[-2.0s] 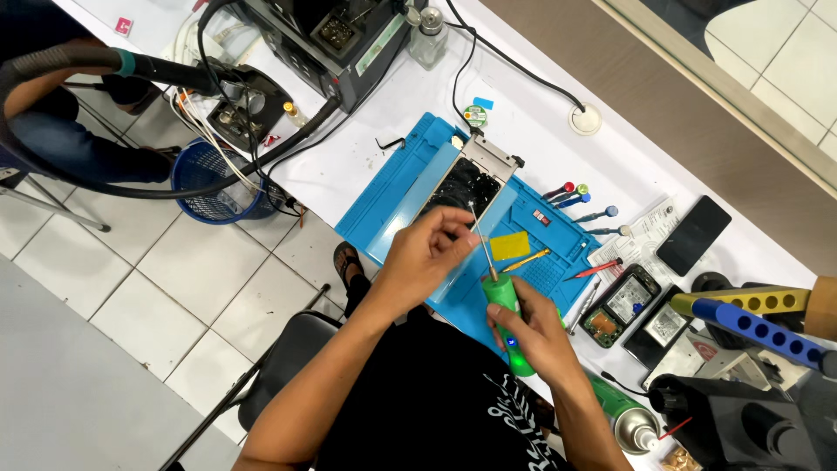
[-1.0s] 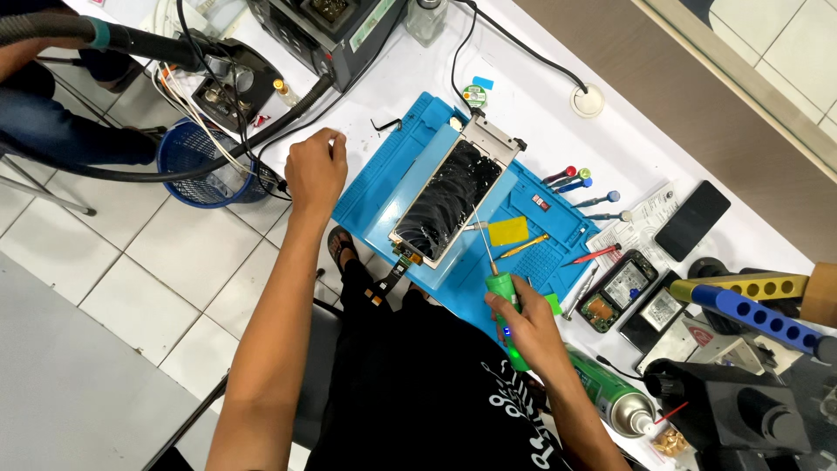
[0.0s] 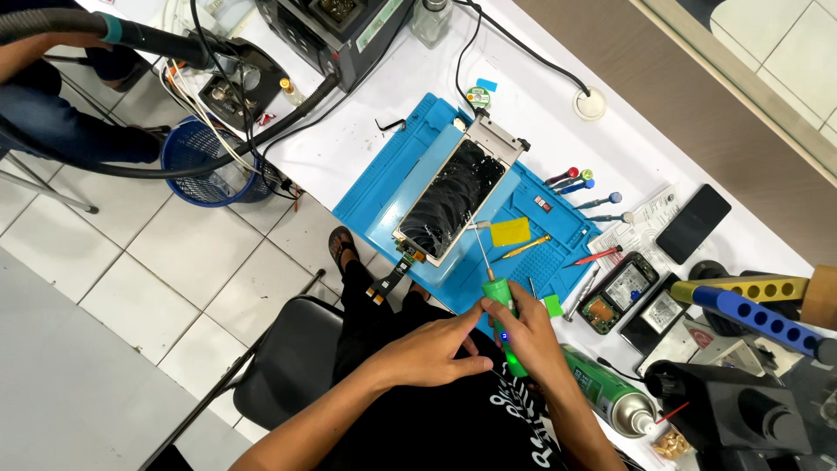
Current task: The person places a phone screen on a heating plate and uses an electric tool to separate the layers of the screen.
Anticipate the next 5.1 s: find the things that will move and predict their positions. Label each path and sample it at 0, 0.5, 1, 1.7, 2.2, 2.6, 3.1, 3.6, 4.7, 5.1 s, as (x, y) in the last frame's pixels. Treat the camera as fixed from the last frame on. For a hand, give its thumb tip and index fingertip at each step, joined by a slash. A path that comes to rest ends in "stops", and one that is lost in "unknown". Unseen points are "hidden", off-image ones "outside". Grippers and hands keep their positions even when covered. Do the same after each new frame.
left hand: (492, 365)/(495, 295) (475, 305)/(481, 282) (424, 203)/(425, 211) (391, 150)/(371, 118) (458, 228)/(470, 220) (460, 222)/(456, 228) (459, 215)/(456, 223) (364, 130)/(366, 150) (477, 387)/(478, 302) (475, 392)/(479, 304)
right hand: (484, 299)/(489, 312) (485, 310)/(483, 312) (473, 326)/(464, 302) (484, 305)/(485, 316) (502, 296)/(499, 295) (498, 296)/(494, 291) (496, 296)/(492, 290) (483, 309)/(479, 301) (480, 308)/(481, 319) (480, 310)/(478, 316)

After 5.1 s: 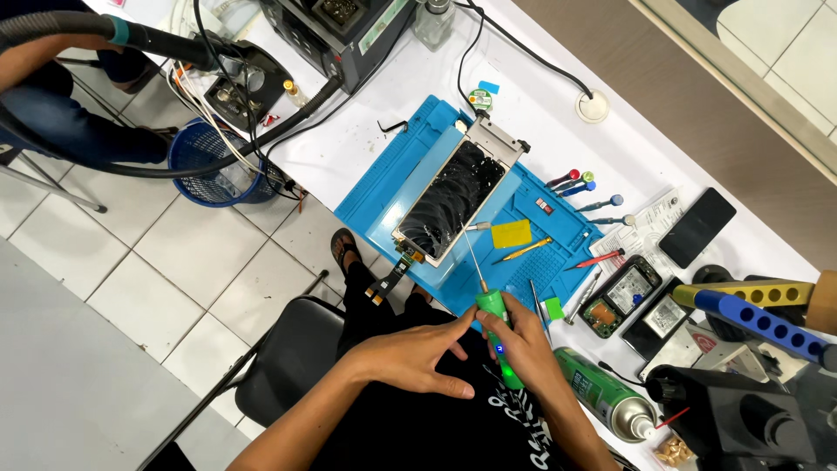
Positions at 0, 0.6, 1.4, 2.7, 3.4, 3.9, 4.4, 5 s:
green electric glue remover tool: (497, 322) (494, 322) (493, 325) (491, 327) (493, 329) (492, 330) (490, 331) (483, 336)
left hand: (471, 393)/(478, 305) (466, 395)/(474, 308) (464, 398)/(475, 312) (386, 152)/(371, 182) (414, 214)/(412, 201) (465, 385)/(479, 334) (464, 388)/(479, 336) (436, 244)/(433, 256)
right hand: (479, 311)/(477, 317) (476, 311)/(478, 322) (476, 317)/(476, 323) (475, 320)/(466, 305) (475, 319)/(472, 317) (474, 320)/(473, 326) (472, 320)/(475, 333) (463, 339)/(455, 312)

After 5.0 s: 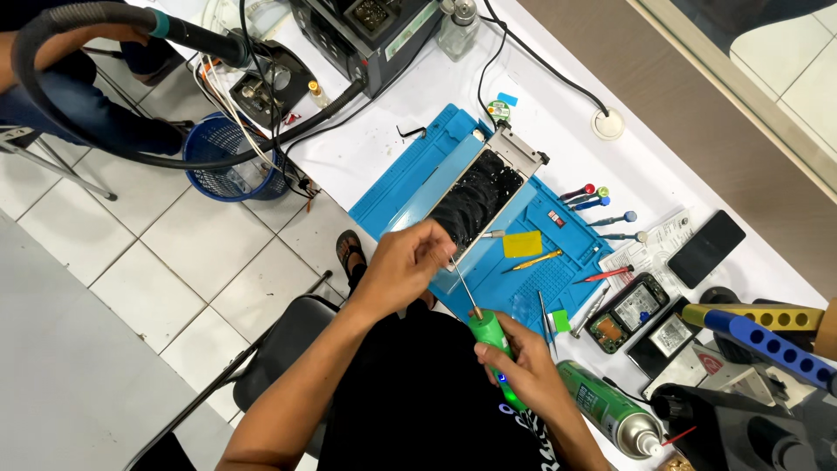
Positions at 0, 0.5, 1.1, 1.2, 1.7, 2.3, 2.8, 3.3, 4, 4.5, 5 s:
left hand: (455, 247)/(451, 259) (370, 141)/(362, 122) (382, 157)/(382, 136) (383, 158)/(383, 137) (477, 257)/(474, 262) (387, 127)/(365, 171) (406, 199)/(404, 182) (482, 364)/(483, 319) (478, 366)/(475, 339) (478, 368)/(476, 344) (482, 374)/(479, 351)
right hand: (475, 344)/(467, 317) (486, 326)/(484, 318) (485, 330)/(482, 332) (484, 331)/(484, 339) (484, 334)/(474, 309) (487, 329)/(482, 323) (485, 318)/(484, 319) (486, 318)/(484, 328) (477, 324)/(475, 333) (482, 326)/(478, 335) (484, 331)/(478, 336)

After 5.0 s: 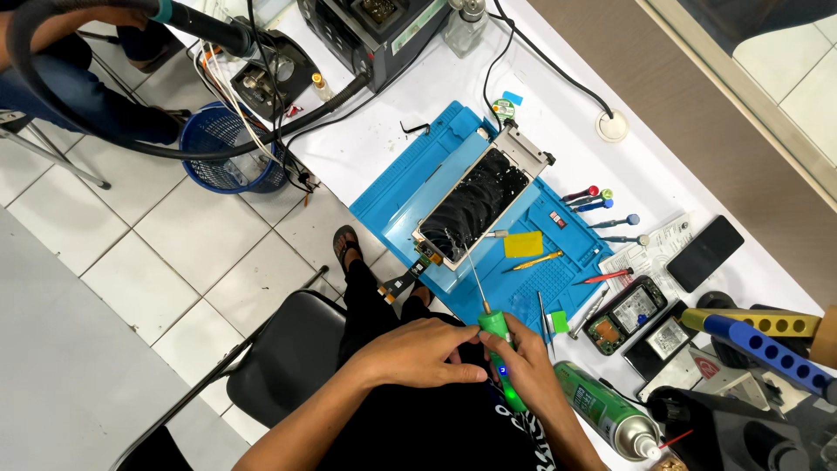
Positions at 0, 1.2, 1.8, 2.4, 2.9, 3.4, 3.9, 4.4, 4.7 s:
green electric glue remover tool: (500, 343) (498, 344) (497, 337) (492, 328) (491, 327) (489, 327) (508, 324) stops
left hand: (484, 376)/(480, 352) (481, 379)/(479, 353) (482, 373)/(480, 345) (478, 373)/(476, 334) (478, 370)/(477, 333) (477, 370)/(473, 331) (434, 241)/(447, 223) (441, 229)/(442, 234) (435, 228)/(443, 233)
right hand: (485, 333)/(478, 337) (482, 335)/(477, 339) (481, 327)/(476, 329) (474, 318)/(471, 323) (473, 317)/(470, 320) (471, 317)/(469, 323) (492, 315)/(484, 306) (491, 317)/(487, 316) (491, 317)/(488, 317)

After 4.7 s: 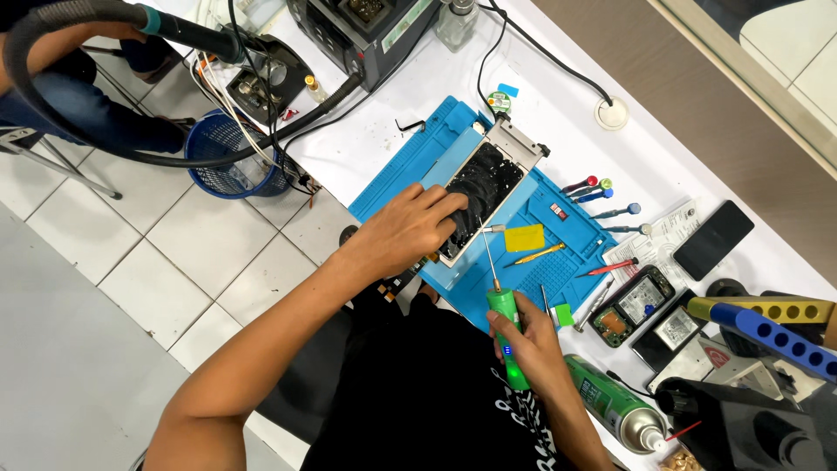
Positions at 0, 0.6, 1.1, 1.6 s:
left hand: (429, 224)/(437, 228) (387, 114)/(384, 119) (382, 110)/(378, 114) (380, 106)/(383, 110)

